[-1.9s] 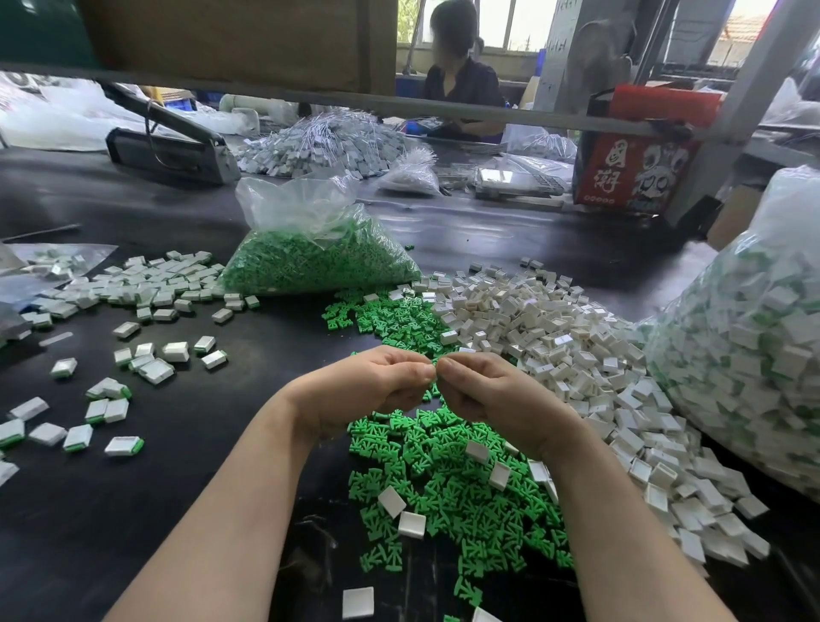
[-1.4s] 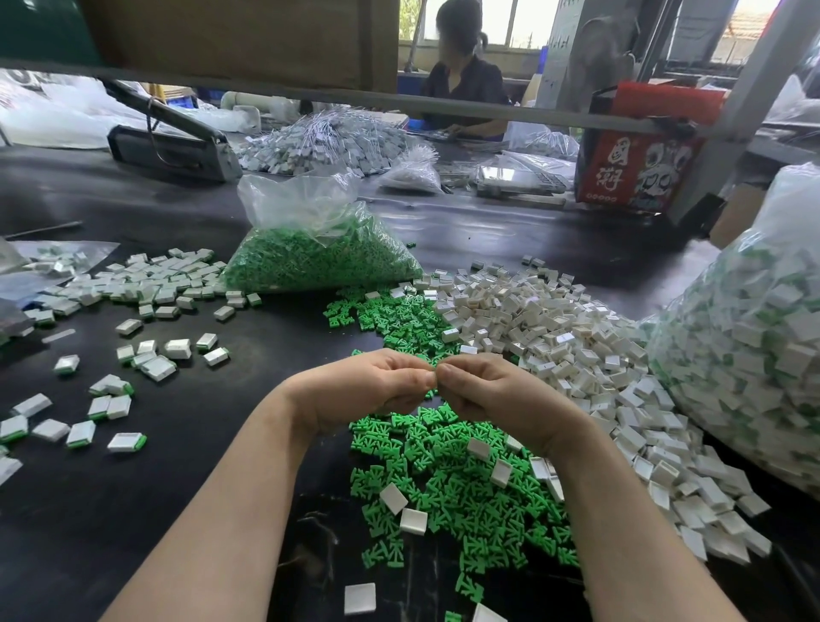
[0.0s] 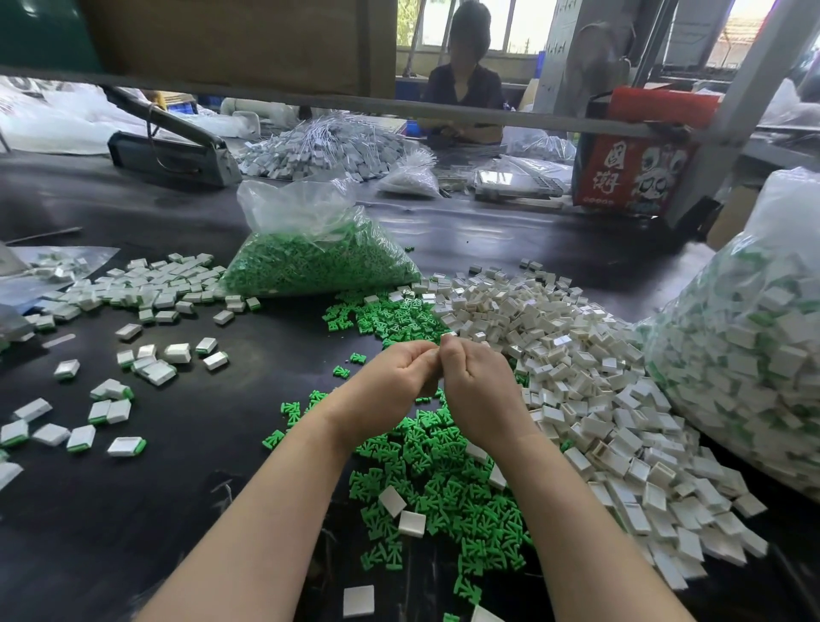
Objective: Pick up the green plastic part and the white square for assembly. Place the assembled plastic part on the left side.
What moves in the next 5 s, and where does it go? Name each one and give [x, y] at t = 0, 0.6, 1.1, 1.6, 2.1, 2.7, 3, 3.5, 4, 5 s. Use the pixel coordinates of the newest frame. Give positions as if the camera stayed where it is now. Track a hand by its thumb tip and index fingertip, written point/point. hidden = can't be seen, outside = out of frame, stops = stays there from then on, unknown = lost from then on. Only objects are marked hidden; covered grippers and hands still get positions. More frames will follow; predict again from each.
left hand: [453, 348]/[448, 375] [449, 343]/[464, 369] [445, 336]/[453, 356] [448, 332]/[466, 326] [441, 336]/[448, 340] [442, 338]/[445, 344] [441, 339]/[444, 346] [441, 337]/[444, 343] [443, 338]/[441, 345] [439, 330]/[447, 330]
right hand: [446, 334]/[441, 382] [451, 334]/[435, 367] [468, 305]/[445, 367] [457, 309]/[407, 342] [435, 329]/[406, 343] [432, 330]/[410, 352] [431, 332]/[411, 356] [428, 332]/[410, 355] [426, 332]/[409, 359] [442, 323]/[411, 343]

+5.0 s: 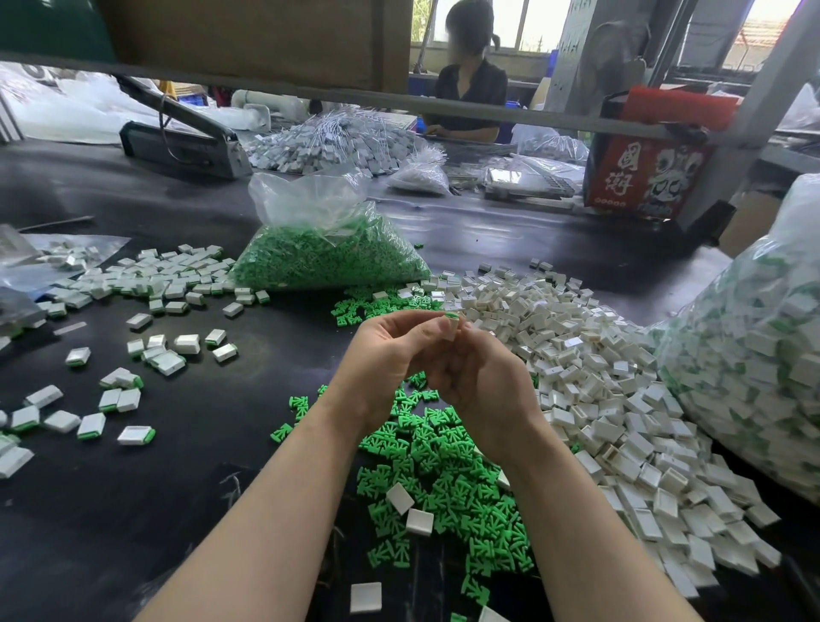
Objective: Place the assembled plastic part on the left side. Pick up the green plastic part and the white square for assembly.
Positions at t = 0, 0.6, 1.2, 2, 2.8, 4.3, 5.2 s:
white square plastic shell: [448, 326] [307, 336] [202, 343] stops
white square plastic shell: hidden hidden hidden hidden [430, 318] [442, 322] [444, 328]
green plastic clip: hidden hidden hidden hidden [435, 408] [453, 321] [453, 326]
left hand: [451, 328]/[459, 329] [234, 356]/[240, 345] [375, 318]/[390, 311] [430, 366]/[450, 359] [443, 329]/[440, 320] [450, 324]/[447, 318] [443, 329]/[448, 320]
right hand: [454, 322]/[424, 341] [507, 340]/[500, 350] [471, 375]/[475, 365] [500, 373]/[497, 372] [428, 404]/[434, 400] [459, 332]/[462, 320] [458, 330]/[460, 318]

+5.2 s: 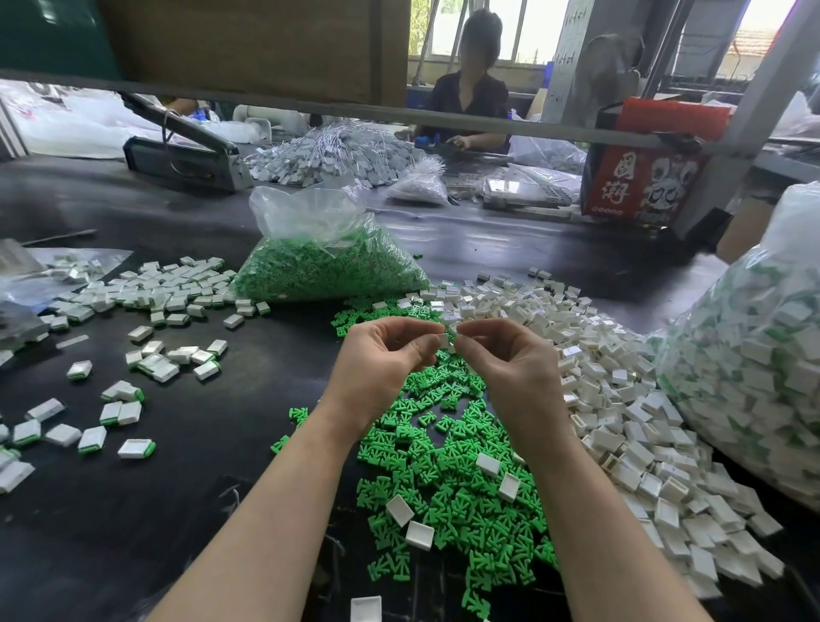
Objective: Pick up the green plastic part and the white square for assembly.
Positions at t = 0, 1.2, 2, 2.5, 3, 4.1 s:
white square plastic shell: [442, 339] [449, 360] [459, 358] hidden hidden hidden
green plastic clip: [451, 336] [449, 359] hidden hidden hidden [447, 342]
left hand: [442, 339]/[446, 331] [447, 357]/[448, 379] [456, 352]/[462, 379] [460, 354]/[470, 382] [458, 351]/[479, 371] [451, 344]/[469, 368]
right hand: [456, 340]/[458, 329] [454, 347]/[459, 384] [463, 335]/[449, 374] [469, 332]/[461, 382] [466, 345]/[456, 387] [450, 342]/[451, 364]

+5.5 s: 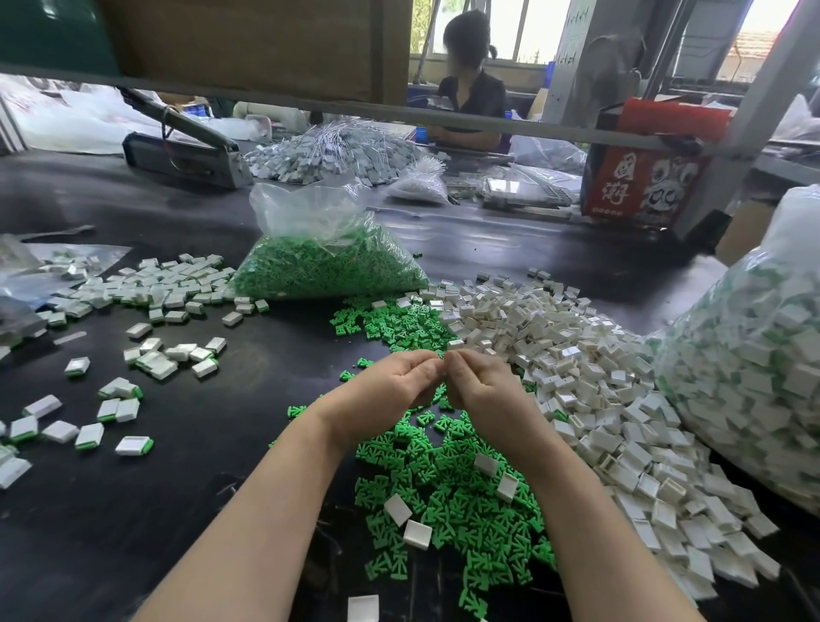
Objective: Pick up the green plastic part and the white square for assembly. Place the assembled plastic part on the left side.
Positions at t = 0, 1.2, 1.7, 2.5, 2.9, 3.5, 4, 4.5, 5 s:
white square plastic shell: hidden [456, 338] hidden hidden hidden [445, 338] [357, 347] [282, 356] [218, 363]
green plastic clip: hidden [459, 333] hidden hidden hidden [449, 331] [233, 358] [227, 363] [221, 368]
left hand: [449, 360]/[470, 379] [451, 336]/[467, 336] [454, 346]/[463, 349] [449, 344]/[465, 350] [449, 345]/[460, 352] [446, 339]/[458, 338] [227, 362]/[220, 359] [281, 332]/[263, 316] [448, 347]/[446, 347]
right hand: [443, 352]/[438, 389] [460, 328]/[419, 355] [440, 340]/[413, 352] [443, 335]/[426, 368] [440, 337]/[421, 364] [477, 326]/[436, 366] [502, 344]/[499, 362] [491, 384]/[524, 394] [471, 356]/[482, 354]

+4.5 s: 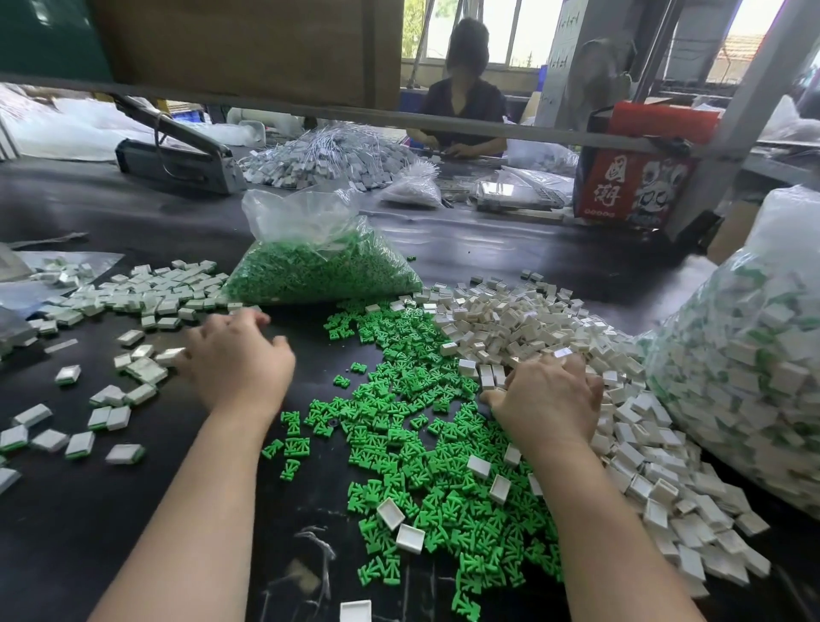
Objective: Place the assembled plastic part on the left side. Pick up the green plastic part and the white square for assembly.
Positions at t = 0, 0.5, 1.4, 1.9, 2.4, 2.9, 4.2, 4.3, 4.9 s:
white square plastic shell: [273, 361] [209, 369] stops
white square plastic shell: hidden hidden [421, 340] [411, 332] [426, 338] [433, 342] stops
green plastic clip: hidden hidden hidden [445, 352] [447, 339] stops
left hand: [274, 337]/[256, 322] [440, 350]/[438, 350] [414, 339]/[417, 329] [408, 326]/[417, 334] [423, 345]/[426, 335] [432, 347]/[429, 335] [447, 344]/[443, 340] stops
right hand: [484, 386]/[517, 396] [463, 359]/[474, 356] [416, 393]/[413, 385] [444, 348]/[446, 348] [450, 339]/[456, 334] [458, 334]/[453, 324] stops

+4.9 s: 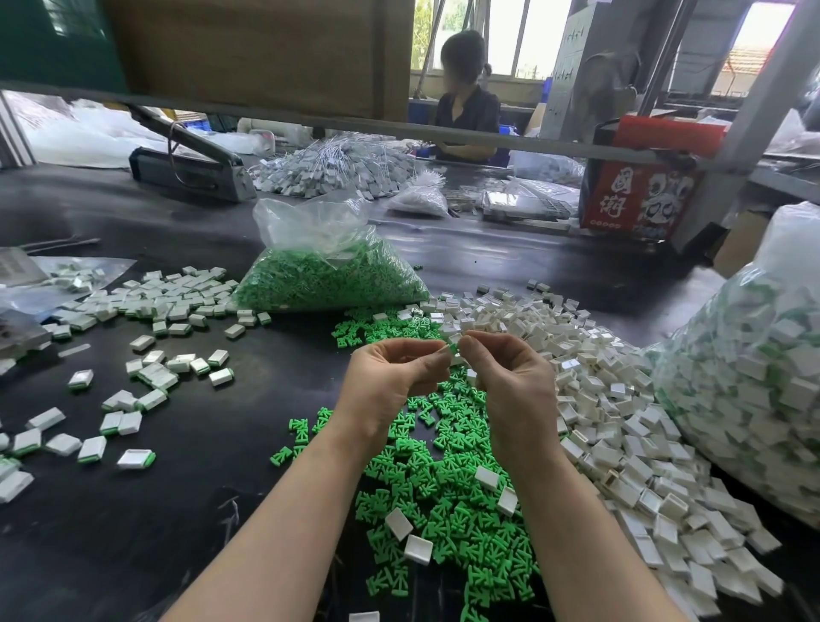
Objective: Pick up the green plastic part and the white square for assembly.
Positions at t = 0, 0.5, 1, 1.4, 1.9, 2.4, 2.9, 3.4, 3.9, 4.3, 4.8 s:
green plastic clip: [454, 346] [451, 345] [453, 365] hidden hidden hidden hidden hidden [445, 363] hidden hidden
left hand: [456, 355]/[451, 347] [453, 357]/[450, 348] [449, 364]/[447, 387] [459, 370]/[460, 395] [462, 370]/[472, 399] [456, 372]/[461, 398] [457, 371]/[460, 400] [452, 363]/[464, 387] [439, 363]/[450, 383] [445, 359]/[458, 382] [442, 360]/[459, 386]
right hand: [464, 343]/[464, 337] [459, 345]/[460, 340] [465, 347]/[457, 375] [463, 355]/[457, 387] [456, 353]/[455, 401] [463, 360]/[454, 397] [462, 362]/[457, 403] [452, 353]/[453, 401] [452, 348]/[442, 398] [455, 342]/[457, 385] [451, 348]/[451, 390]

